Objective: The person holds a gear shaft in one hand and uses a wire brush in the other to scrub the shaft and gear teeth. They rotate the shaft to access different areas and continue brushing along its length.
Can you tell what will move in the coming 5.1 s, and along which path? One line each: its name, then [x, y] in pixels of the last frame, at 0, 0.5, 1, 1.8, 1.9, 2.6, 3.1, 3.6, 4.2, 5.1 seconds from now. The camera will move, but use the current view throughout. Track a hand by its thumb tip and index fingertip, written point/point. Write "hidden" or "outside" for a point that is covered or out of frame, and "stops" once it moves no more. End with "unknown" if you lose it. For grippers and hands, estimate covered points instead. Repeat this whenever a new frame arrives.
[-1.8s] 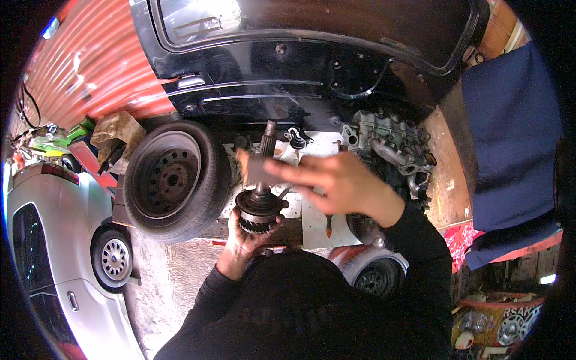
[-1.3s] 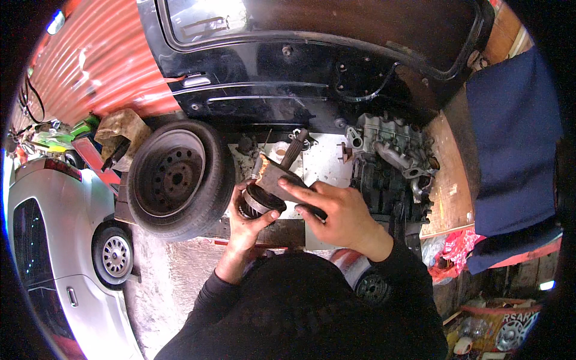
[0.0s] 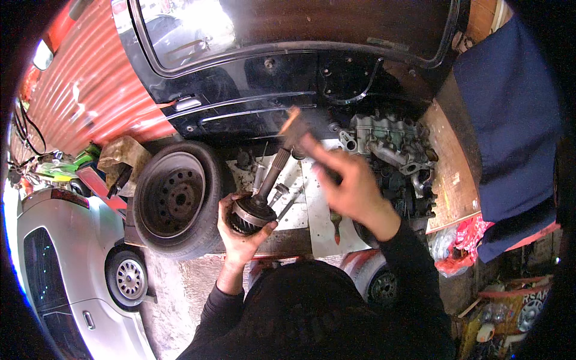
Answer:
splined steel gear shaft: [264, 192] [266, 184] [266, 198] [264, 195] [264, 194] [265, 189] [255, 195] [254, 201] [253, 205] [259, 209]
wide wooden wire brush: [311, 146] [288, 187] [329, 126] [308, 148] [301, 146] [315, 121] [275, 160] [285, 148] [288, 160] [276, 192]
left hand: [274, 223]/[244, 195] [261, 217]/[246, 187] [228, 216]/[263, 198] [244, 224]/[255, 197] [240, 222]/[253, 195] [242, 220]/[261, 191] [258, 223]/[242, 194] [253, 227]/[241, 200] [229, 231]/[246, 202] [225, 218]/[262, 210]
right hand: [318, 177]/[303, 148] [310, 200]/[289, 178] [328, 161]/[315, 138] [279, 170]/[290, 158] [274, 172]/[287, 155] [289, 155]/[303, 117] [288, 185]/[267, 144] [294, 168]/[281, 126] [289, 186]/[277, 146] [293, 210]/[265, 177]

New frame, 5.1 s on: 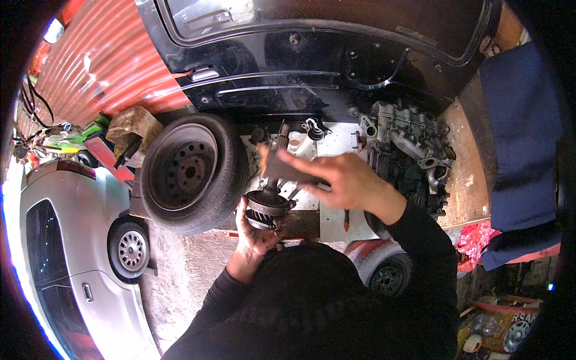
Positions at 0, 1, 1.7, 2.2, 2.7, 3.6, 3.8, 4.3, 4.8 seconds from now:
wide wooden wire brush: [292, 170] [309, 158] [307, 179] [317, 155] [329, 147] [330, 126] [312, 154] [295, 169] [289, 178]
left hand: [235, 195]/[274, 188] [252, 204]/[272, 192] [253, 214]/[266, 190] [284, 220]/[265, 186] [288, 223]/[264, 189] [285, 216]/[261, 191] [282, 215]/[261, 190] [240, 194]/[264, 181] [234, 193]/[278, 183]
right hand: [308, 191]/[283, 154] [322, 176]/[302, 144] [326, 193]/[302, 167] [337, 180]/[321, 139] [349, 172]/[332, 132] [352, 160]/[339, 113] [339, 176]/[319, 139] [317, 187]/[297, 158] [313, 188]/[297, 169]

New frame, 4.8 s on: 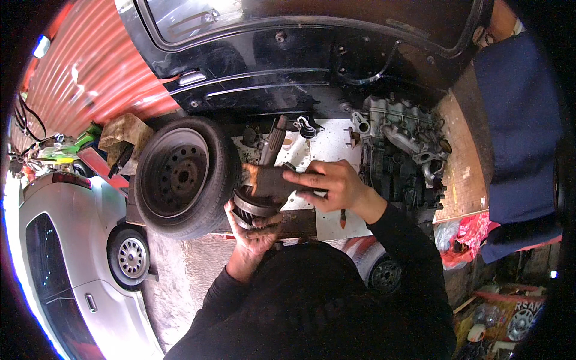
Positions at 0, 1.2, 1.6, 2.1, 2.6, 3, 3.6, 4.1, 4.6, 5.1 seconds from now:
splined steel gear shaft: [258, 196] [265, 187] [270, 176] [271, 185] [273, 186] [283, 193] [300, 194] [292, 193] [284, 201] [277, 185]
wide wooden wire brush: [281, 182] [338, 108] [324, 112] [329, 122] [306, 152] [330, 140] [322, 92] [319, 143] [302, 174] [305, 127]
left hand: [226, 198]/[270, 187] [239, 223]/[248, 182] [270, 213]/[253, 179] [274, 218]/[259, 192] [274, 219]/[262, 188] [284, 224]/[271, 197] [237, 198]/[308, 183] [289, 220]/[286, 192] [271, 223]/[280, 204] [267, 202]/[274, 186]
right hand: [305, 190]/[288, 173] [334, 129]/[338, 103] [329, 135]/[326, 111] [333, 141]/[329, 121] [322, 171]/[308, 151] [315, 150]/[313, 148] [290, 146]/[290, 126] [335, 171]/[320, 146] [329, 189]/[303, 175] [325, 144]/[304, 125]

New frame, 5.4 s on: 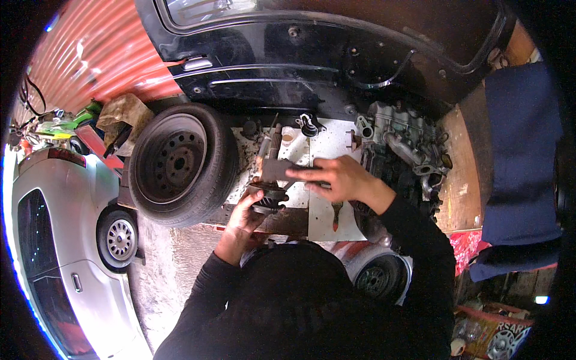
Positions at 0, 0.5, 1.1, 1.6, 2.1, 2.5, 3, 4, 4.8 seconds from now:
splined steel gear shaft: [270, 184] [271, 182] [271, 178] [269, 179] [273, 181] [276, 188] [271, 187] [283, 218] [228, 222]
wide wooden wire brush: [290, 172] [289, 167] [309, 118] [317, 109] [326, 121] [329, 123] [342, 143] [305, 188] [327, 184]
left hand: [260, 193]/[270, 179] [262, 199]/[264, 179] [259, 197]/[264, 179] [256, 199]/[262, 182] [259, 200]/[266, 181] [257, 204]/[270, 187] [248, 193]/[275, 190] [289, 230]/[289, 210] [244, 228]/[240, 223]
right hand: [313, 183]/[289, 172] [309, 180]/[289, 165] [323, 140]/[309, 120] [327, 129]/[315, 107] [332, 148]/[322, 123] [336, 144]/[330, 119] [313, 181]/[324, 157] [297, 208]/[293, 207] [321, 195]/[334, 184]

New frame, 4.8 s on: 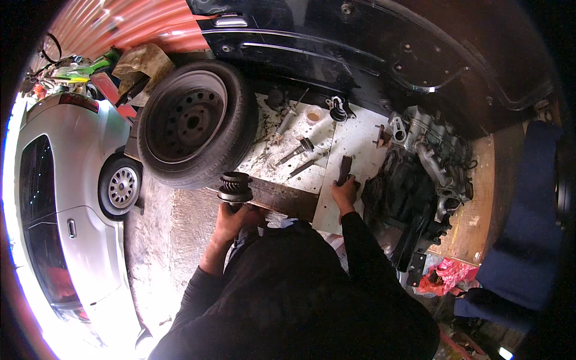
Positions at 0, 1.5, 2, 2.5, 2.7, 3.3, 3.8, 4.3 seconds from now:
splined steel gear shaft: [234, 195] [244, 163] [244, 165] [243, 166] [247, 167] [246, 159] [258, 159] [260, 154]
wide wooden wire brush: [344, 173] [323, 191] stops
small dark-handled wire brush: [304, 166] [279, 189] [317, 182] [294, 183] [303, 176] [285, 179] [287, 179] [281, 191]
left hand: [250, 204]/[247, 199] [250, 172]/[254, 178] [251, 171]/[253, 178] [251, 175]/[246, 179] [253, 175]/[248, 179] [250, 170]/[250, 163] [257, 173]/[249, 163] [261, 166]/[253, 156]
right hand: [334, 183]/[350, 175] [271, 189]/[264, 163] [319, 174]/[305, 163] [291, 177]/[279, 162] [299, 172]/[288, 160] [276, 172]/[263, 162] [278, 173]/[264, 164] [276, 183]/[264, 166]

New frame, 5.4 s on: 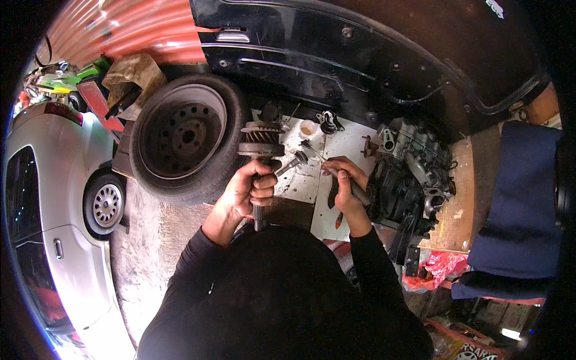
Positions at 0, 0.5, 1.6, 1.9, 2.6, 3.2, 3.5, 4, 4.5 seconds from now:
splined steel gear shaft: [261, 161] [267, 153] [275, 163] [274, 166] [280, 166] [284, 172] [282, 170] [276, 170] [276, 173]
small dark-handled wire brush: [342, 178] [333, 162] [338, 178] [340, 184] [345, 190] [335, 191] [336, 199] [340, 200] [332, 193]
left hand: [266, 167]/[262, 171] [273, 162]/[270, 163] [290, 175]/[291, 171] [288, 177]/[289, 166] [284, 178]/[287, 168] [285, 188]/[290, 174] [278, 186]/[277, 174] [275, 184]/[274, 170] [278, 185]/[281, 172]
right hand: [337, 173]/[323, 168] [341, 157]/[322, 148] [340, 173]/[323, 165] [336, 186]/[326, 166] [338, 202]/[326, 186] [331, 201]/[320, 187] [329, 204]/[319, 189] [339, 208]/[332, 193] [332, 201]/[325, 184]

